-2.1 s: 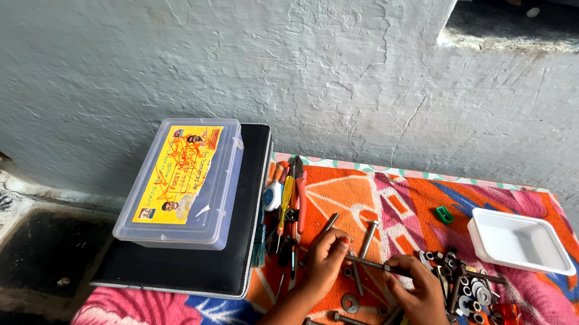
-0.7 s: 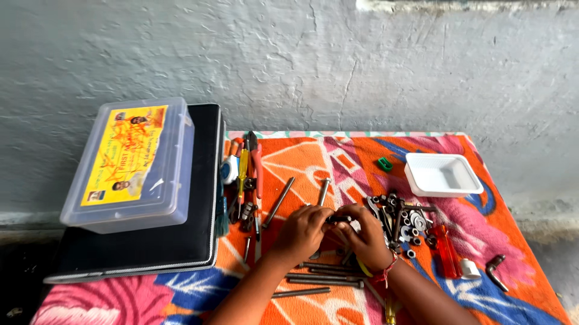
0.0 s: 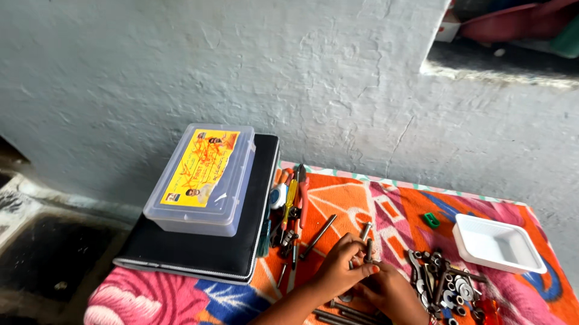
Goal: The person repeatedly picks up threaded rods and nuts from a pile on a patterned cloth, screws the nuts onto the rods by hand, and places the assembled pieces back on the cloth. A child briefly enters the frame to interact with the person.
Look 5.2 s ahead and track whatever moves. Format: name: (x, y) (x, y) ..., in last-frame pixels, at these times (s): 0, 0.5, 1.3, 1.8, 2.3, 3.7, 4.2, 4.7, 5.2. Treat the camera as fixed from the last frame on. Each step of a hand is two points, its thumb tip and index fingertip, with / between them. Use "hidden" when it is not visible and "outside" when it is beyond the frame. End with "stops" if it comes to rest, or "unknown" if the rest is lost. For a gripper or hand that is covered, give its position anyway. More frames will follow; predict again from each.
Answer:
long bolt with washer and nut: (368, 257) (359, 254) (351, 247) (356, 246) (357, 249) (360, 255) (359, 252) stops
left hand: (376, 266)/(369, 256) (359, 250)/(356, 231) (347, 241)/(339, 219) (348, 241)/(340, 221) (349, 243)/(345, 232) (364, 253)/(364, 250) (361, 252)/(362, 247) (362, 251)/(364, 232) (365, 256)/(360, 226)
right hand: (357, 289)/(358, 269) (362, 281)/(360, 268) (379, 269)/(369, 266) (381, 271)/(385, 260) (398, 262)/(383, 279) (372, 274)/(369, 255) (365, 281)/(363, 273) (370, 277)/(363, 273) (376, 273)/(364, 274)

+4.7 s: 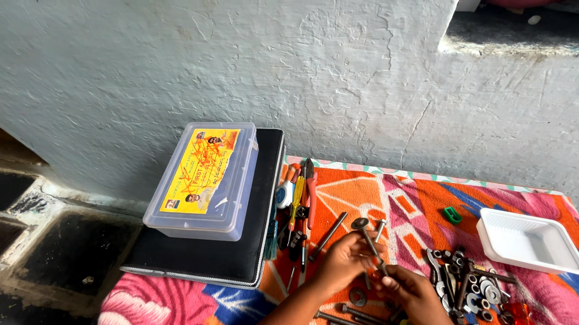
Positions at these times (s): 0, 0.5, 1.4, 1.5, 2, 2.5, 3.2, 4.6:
long bolt with washer and nut: (373, 248) (370, 250) (374, 265) (373, 264) (365, 261) (363, 258) stops
left hand: (375, 257)/(377, 235) (378, 263)/(372, 228) (384, 275)/(385, 240) (384, 275)/(382, 235) (384, 270)/(366, 223) (379, 269)/(363, 223) (379, 268)/(369, 228) (380, 267)/(370, 231)
right hand: (385, 280)/(378, 274) (392, 275)/(379, 275) (383, 284)/(381, 262) (382, 285)/(384, 265) (392, 282)/(400, 271) (396, 286)/(400, 282) (406, 279)/(398, 303) (392, 287)/(400, 281)

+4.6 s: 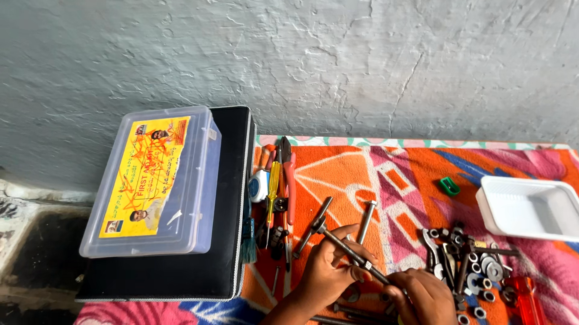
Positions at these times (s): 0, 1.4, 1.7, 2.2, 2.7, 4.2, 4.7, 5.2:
long bolt with washer and nut: (355, 256) (357, 258) (354, 257) (350, 250) (334, 232) (336, 236) (343, 240) (344, 241)
left hand: (371, 273)/(358, 228) (371, 279)/(360, 241) (371, 273)/(359, 240) (367, 267)/(355, 233) (355, 244)/(338, 214) (353, 245)/(337, 217) (358, 251)/(345, 224) (359, 255)/(348, 227)
right hand: (386, 287)/(393, 280) (385, 288)/(397, 279) (381, 289)/(393, 277) (384, 288)/(390, 274) outside/(452, 324) (381, 275)/(383, 257) (375, 268)/(381, 256) (376, 264)/(374, 261)

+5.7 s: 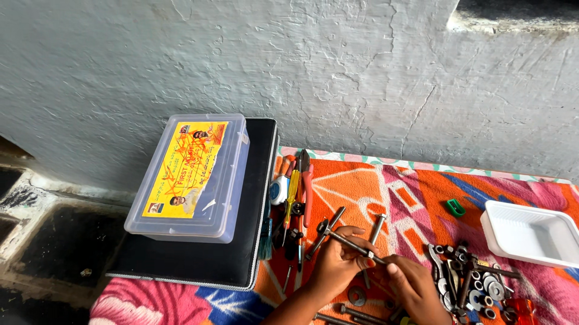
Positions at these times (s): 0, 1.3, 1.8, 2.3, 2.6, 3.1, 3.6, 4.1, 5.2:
long bolt with washer and nut: (355, 246) (358, 249) (361, 249) (358, 248) (357, 247) (358, 252) (359, 248) (350, 234) (362, 247)
left hand: (372, 258)/(362, 232) (375, 257)/(366, 230) (373, 259)/(365, 229) (372, 258)/(364, 224) (375, 259)/(365, 225) (373, 259)/(362, 227) (371, 255)/(362, 224) (368, 241)/(358, 211) (369, 252)/(363, 223)
right hand: (387, 268)/(384, 269) (381, 269)/(381, 262) (380, 279)/(383, 265) (381, 277)/(380, 252) (387, 267)/(392, 258) (393, 267)/(395, 251) (391, 272)/(395, 253) (383, 253)/(385, 242) (383, 272)/(384, 258)

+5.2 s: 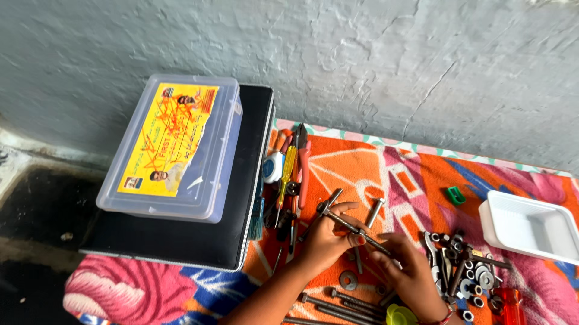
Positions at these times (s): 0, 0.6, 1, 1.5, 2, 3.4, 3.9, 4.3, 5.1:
left hand: (364, 238)/(358, 207) (369, 243)/(361, 209) (370, 249)/(361, 213) (371, 244)/(364, 210) (369, 243)/(364, 210) (369, 243)/(363, 215) (369, 241)/(362, 212) (368, 239)/(362, 220) (368, 242)/(360, 209)
right hand: (375, 256)/(377, 242) (371, 254)/(378, 246) (374, 255)/(375, 248) (381, 252)/(385, 237) (380, 251)/(379, 239) (372, 257)/(370, 250) (367, 260)/(370, 243) (370, 256)/(367, 245) (367, 267)/(368, 255)

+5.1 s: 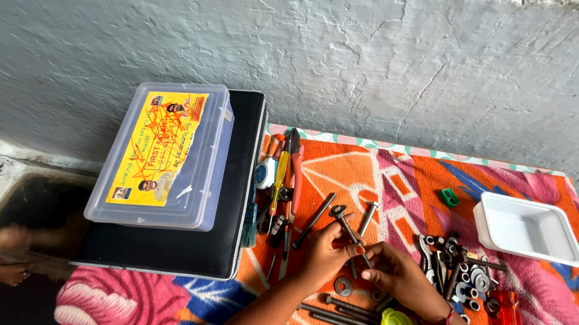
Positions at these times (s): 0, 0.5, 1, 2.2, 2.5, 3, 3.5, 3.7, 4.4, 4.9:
left hand: (363, 248)/(355, 215) (363, 250)/(357, 216) (367, 256)/(361, 221) (364, 254)/(360, 224) (365, 254)/(361, 226) (366, 257)/(363, 229) (364, 249)/(358, 224) (366, 252)/(361, 227) (361, 246)/(356, 222) (365, 252)/(358, 239)
right hand: (363, 273)/(363, 261) (376, 265)/(361, 255) (364, 283)/(362, 260) (368, 278)/(355, 262) (360, 280)/(359, 260) (363, 281)/(362, 264) (372, 267)/(360, 256) (363, 277)/(360, 257) (369, 271)/(359, 255) (359, 279)/(360, 254)

